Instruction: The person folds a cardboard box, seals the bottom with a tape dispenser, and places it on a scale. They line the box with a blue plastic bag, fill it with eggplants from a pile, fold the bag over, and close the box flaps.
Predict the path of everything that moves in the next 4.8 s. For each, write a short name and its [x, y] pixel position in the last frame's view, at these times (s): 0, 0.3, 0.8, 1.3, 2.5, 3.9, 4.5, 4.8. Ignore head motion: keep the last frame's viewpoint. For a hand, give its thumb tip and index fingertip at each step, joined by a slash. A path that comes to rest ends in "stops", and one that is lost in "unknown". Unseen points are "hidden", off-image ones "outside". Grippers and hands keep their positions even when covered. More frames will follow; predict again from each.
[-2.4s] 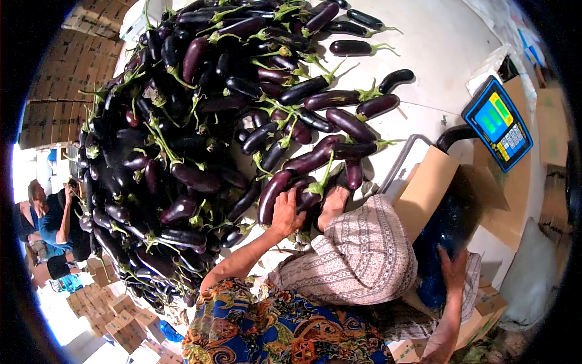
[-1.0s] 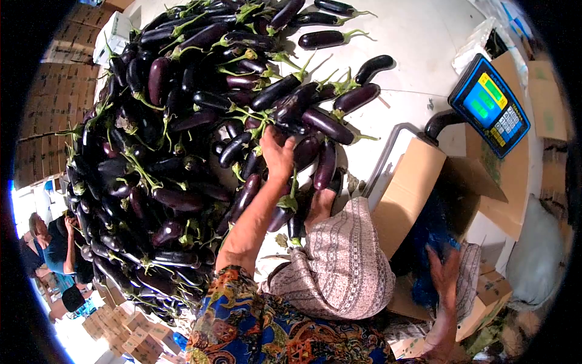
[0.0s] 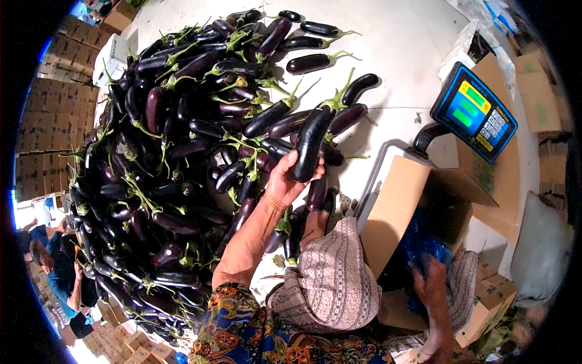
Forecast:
blue plastic bag: [424, 250] [423, 249] [424, 249] [450, 256] [446, 245] [447, 289] [451, 264] [460, 244]
left hand: [291, 149]/[315, 150] [306, 167]/[329, 147] [295, 141]/[309, 144] [430, 227]/[423, 210] [458, 171]/[461, 173] [473, 210]/[463, 217] [462, 221]/[460, 218] [448, 138]/[440, 148]
right hand: [413, 268]/[417, 261] [412, 268]/[419, 266] [413, 267]/[421, 261] [448, 260]/[450, 247] [470, 287]/[471, 282] outside [486, 236]/[491, 230] [509, 224]/[502, 224]

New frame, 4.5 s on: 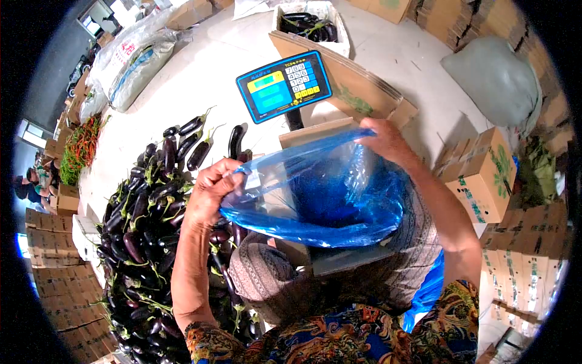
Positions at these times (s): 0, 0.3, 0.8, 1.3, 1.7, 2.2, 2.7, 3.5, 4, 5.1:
blue plastic bag: [318, 193] [319, 173] [319, 169] [310, 164] [328, 176] [330, 179] [336, 181] [332, 188] [332, 213] [330, 201]
left hand: [240, 173]/[245, 172] [230, 139]/[235, 147] [239, 144]/[242, 146] [235, 160]/[235, 156] [308, 183]/[306, 153] [305, 224]/[306, 210] [322, 241]/[325, 212] [338, 252]/[346, 241] [308, 297]/[315, 287] [318, 290]/[314, 280]
right hand: [356, 141]/[360, 133] [358, 113]/[359, 119] [348, 119]/[351, 120] [360, 165]/[359, 153] [367, 212]/[363, 200] [351, 204]/[346, 195] [377, 231]/[374, 221] [387, 236]/[387, 231] [392, 280]/[388, 273] [400, 221]/[405, 215]

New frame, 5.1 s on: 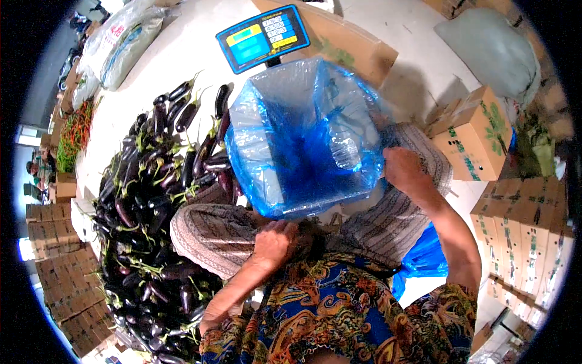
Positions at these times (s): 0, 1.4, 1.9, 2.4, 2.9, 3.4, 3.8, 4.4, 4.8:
blue plastic bag: [307, 141] [308, 148] [308, 144] [298, 142] [332, 137] [307, 140] [278, 127] stops
dark purple eggplant: hidden hidden hidden [193, 179] [190, 176] [161, 154] [174, 121] hidden hidden
long purple eggplant with a scar: [204, 157] [204, 157] [204, 157] [204, 157] [204, 157] [204, 157] [204, 157] [204, 148] [187, 146]
left hand: [298, 237]/[294, 227] [270, 245]/[274, 238] [175, 189]/[179, 180] [230, 212]/[233, 208] [209, 162]/[195, 165] [161, 155]/[150, 154] [185, 112]/[186, 103] [206, 154]/[196, 148] [185, 145]/[182, 143]
right hand: [384, 165]/[389, 159] [400, 173]/[401, 161] [386, 130]/[391, 126] [344, 126]/[352, 114] [320, 167]/[320, 164] [299, 155]/[302, 153] [213, 145]/[215, 122] [297, 132]/[298, 138] [298, 148]/[302, 150]

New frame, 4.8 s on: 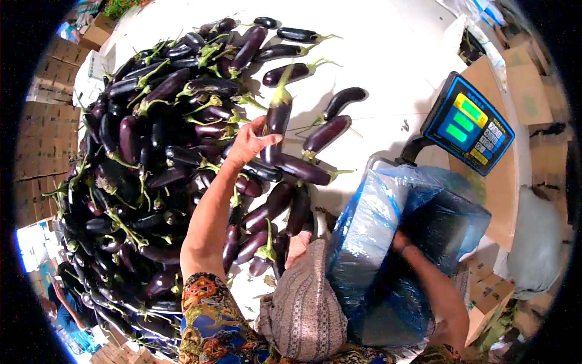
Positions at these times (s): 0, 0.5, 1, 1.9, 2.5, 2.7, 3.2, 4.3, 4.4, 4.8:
glossy black eggplant: [262, 170] [262, 170] [262, 170] [262, 170] [255, 169] [262, 166] [210, 149] [189, 158] stops
long purple eggplant with a scar: [276, 129] [404, 245] [415, 252] hidden hidden hidden hidden hidden hidden hidden
left hand: [280, 136]/[272, 120] [407, 283]/[442, 264] [313, 159]/[316, 157] [314, 240]/[317, 234] [268, 175]/[268, 166] [265, 175]/[265, 155] [177, 156]/[205, 109] [243, 188]/[245, 180] [248, 212]/[250, 205] [310, 223]/[292, 202]
right hand: [380, 229]/[380, 231] [417, 312]/[422, 245] [406, 288]/[427, 249] [404, 224]/[401, 215] [394, 232]/[398, 225] [393, 231]/[397, 224] [380, 234]/[394, 221] [402, 220]/[421, 208] [405, 224]/[423, 209] [404, 230]/[418, 211]

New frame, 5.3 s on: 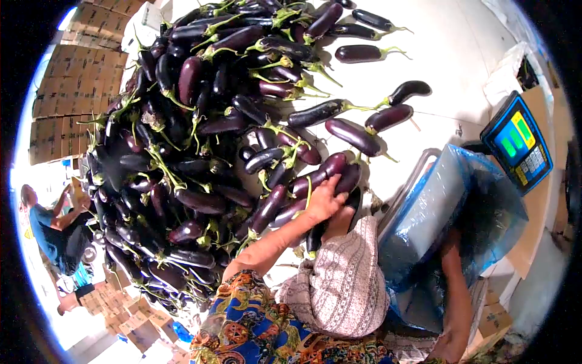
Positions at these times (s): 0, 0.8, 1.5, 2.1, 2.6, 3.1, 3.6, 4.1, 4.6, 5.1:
black eggplant with a long stem: [316, 114] [333, 106] [377, 146] [376, 153] [318, 110] stops
dark eggplant with a curved stem: [279, 175] [279, 175] [279, 175] [279, 175] [279, 175] [278, 159] [388, 181] [417, 206] hidden hidden
slender dark eggplant: [266, 139] [266, 139] [266, 139] [266, 139] [266, 139] [266, 139] [266, 139] [266, 139] [266, 139] [272, 168]
left hand: [343, 194]/[340, 177] [329, 126]/[318, 108] [372, 197]/[362, 138] [371, 205]/[361, 163] [278, 143]/[272, 125] [266, 158]/[278, 148] [374, 214]/[371, 164] [306, 183]/[309, 177] [287, 177]/[279, 161] [261, 159]/[264, 154]
right hand: [441, 236]/[452, 223] [446, 252]/[448, 239] [406, 209]/[417, 177] [384, 169]/[375, 147] [376, 191]/[371, 173] [360, 186]/[356, 170] [399, 172]/[384, 156] [420, 191]/[407, 179] [446, 248]/[441, 245] [415, 235]/[420, 229]

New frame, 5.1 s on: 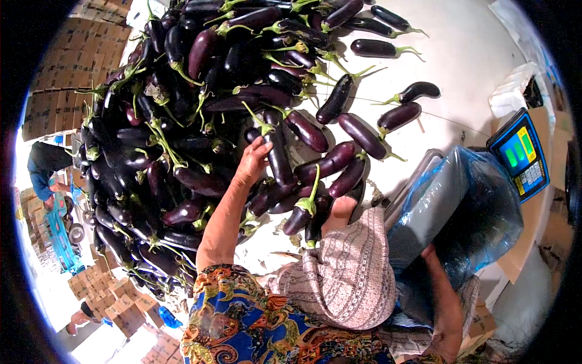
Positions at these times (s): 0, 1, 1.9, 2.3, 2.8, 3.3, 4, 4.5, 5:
slender dark eggplant: [277, 153] [268, 132] [270, 124] [270, 124] [270, 124] hidden hidden hidden hidden
plump black eggplant: hidden hidden hidden hidden [242, 144] [292, 139] [480, 251] [442, 251] hidden
left hand: [268, 142]/[271, 138] [280, 157]/[271, 142] [264, 131]/[246, 123] [242, 116]/[240, 114] [249, 137]/[243, 128] [267, 130]/[277, 108] [491, 216]/[497, 186] [313, 182]/[315, 176] [282, 125]/[270, 120]
right hand: [412, 232]/[416, 227] [425, 241]/[429, 231] [453, 254]/[457, 249] [429, 239]/[436, 230] [422, 246]/[427, 233] [426, 248]/[431, 236] [467, 265]/[485, 242] [434, 259]/[450, 247] [431, 244]/[438, 232]

